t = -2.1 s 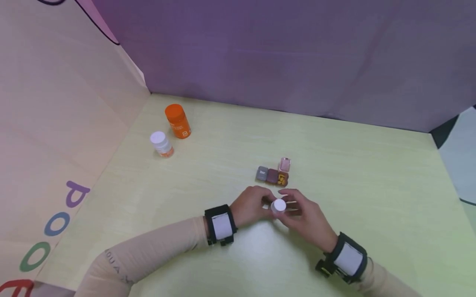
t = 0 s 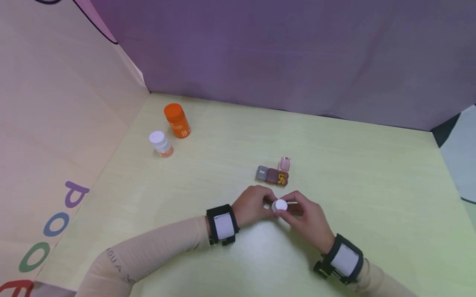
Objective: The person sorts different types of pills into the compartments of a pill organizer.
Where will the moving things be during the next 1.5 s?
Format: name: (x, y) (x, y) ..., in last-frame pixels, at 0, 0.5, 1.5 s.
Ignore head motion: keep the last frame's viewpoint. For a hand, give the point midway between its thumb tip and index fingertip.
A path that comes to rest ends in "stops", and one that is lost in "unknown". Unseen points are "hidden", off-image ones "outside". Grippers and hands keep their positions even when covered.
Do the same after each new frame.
small white pill bottle: (279, 206) (279, 207) (288, 203)
left hand: (279, 210) (279, 210) (266, 170)
right hand: (279, 207) (279, 208) (289, 204)

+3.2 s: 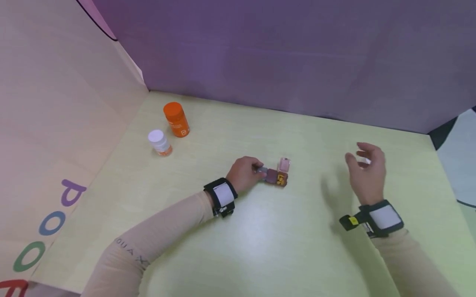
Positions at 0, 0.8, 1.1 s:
right hand: (353, 149) (292, 159) (288, 163)

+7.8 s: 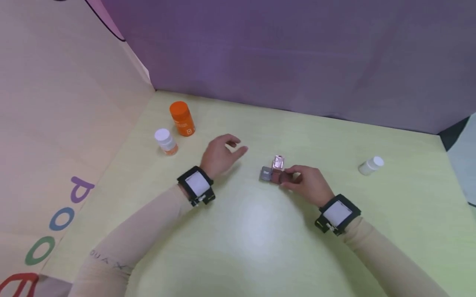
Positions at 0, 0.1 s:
left hand: (244, 145) (226, 133)

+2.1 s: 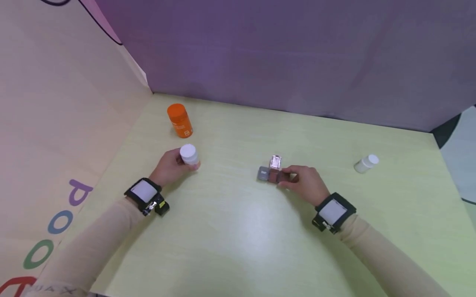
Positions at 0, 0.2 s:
white pill bottle with orange label: (190, 157) (206, 168)
white screw cap: (188, 151) (205, 162)
left hand: (197, 160) (213, 171)

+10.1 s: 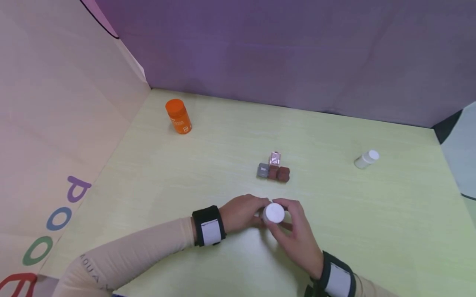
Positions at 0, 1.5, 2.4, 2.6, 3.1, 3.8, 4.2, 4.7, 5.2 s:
white screw cap: (275, 213) (275, 212) (276, 211) (281, 208) (297, 205) (309, 214) (312, 218) (312, 221) hidden
right hand: (271, 212) (271, 212) (273, 211) (278, 206) (295, 203) (307, 212) (308, 217) (307, 221) (290, 211)

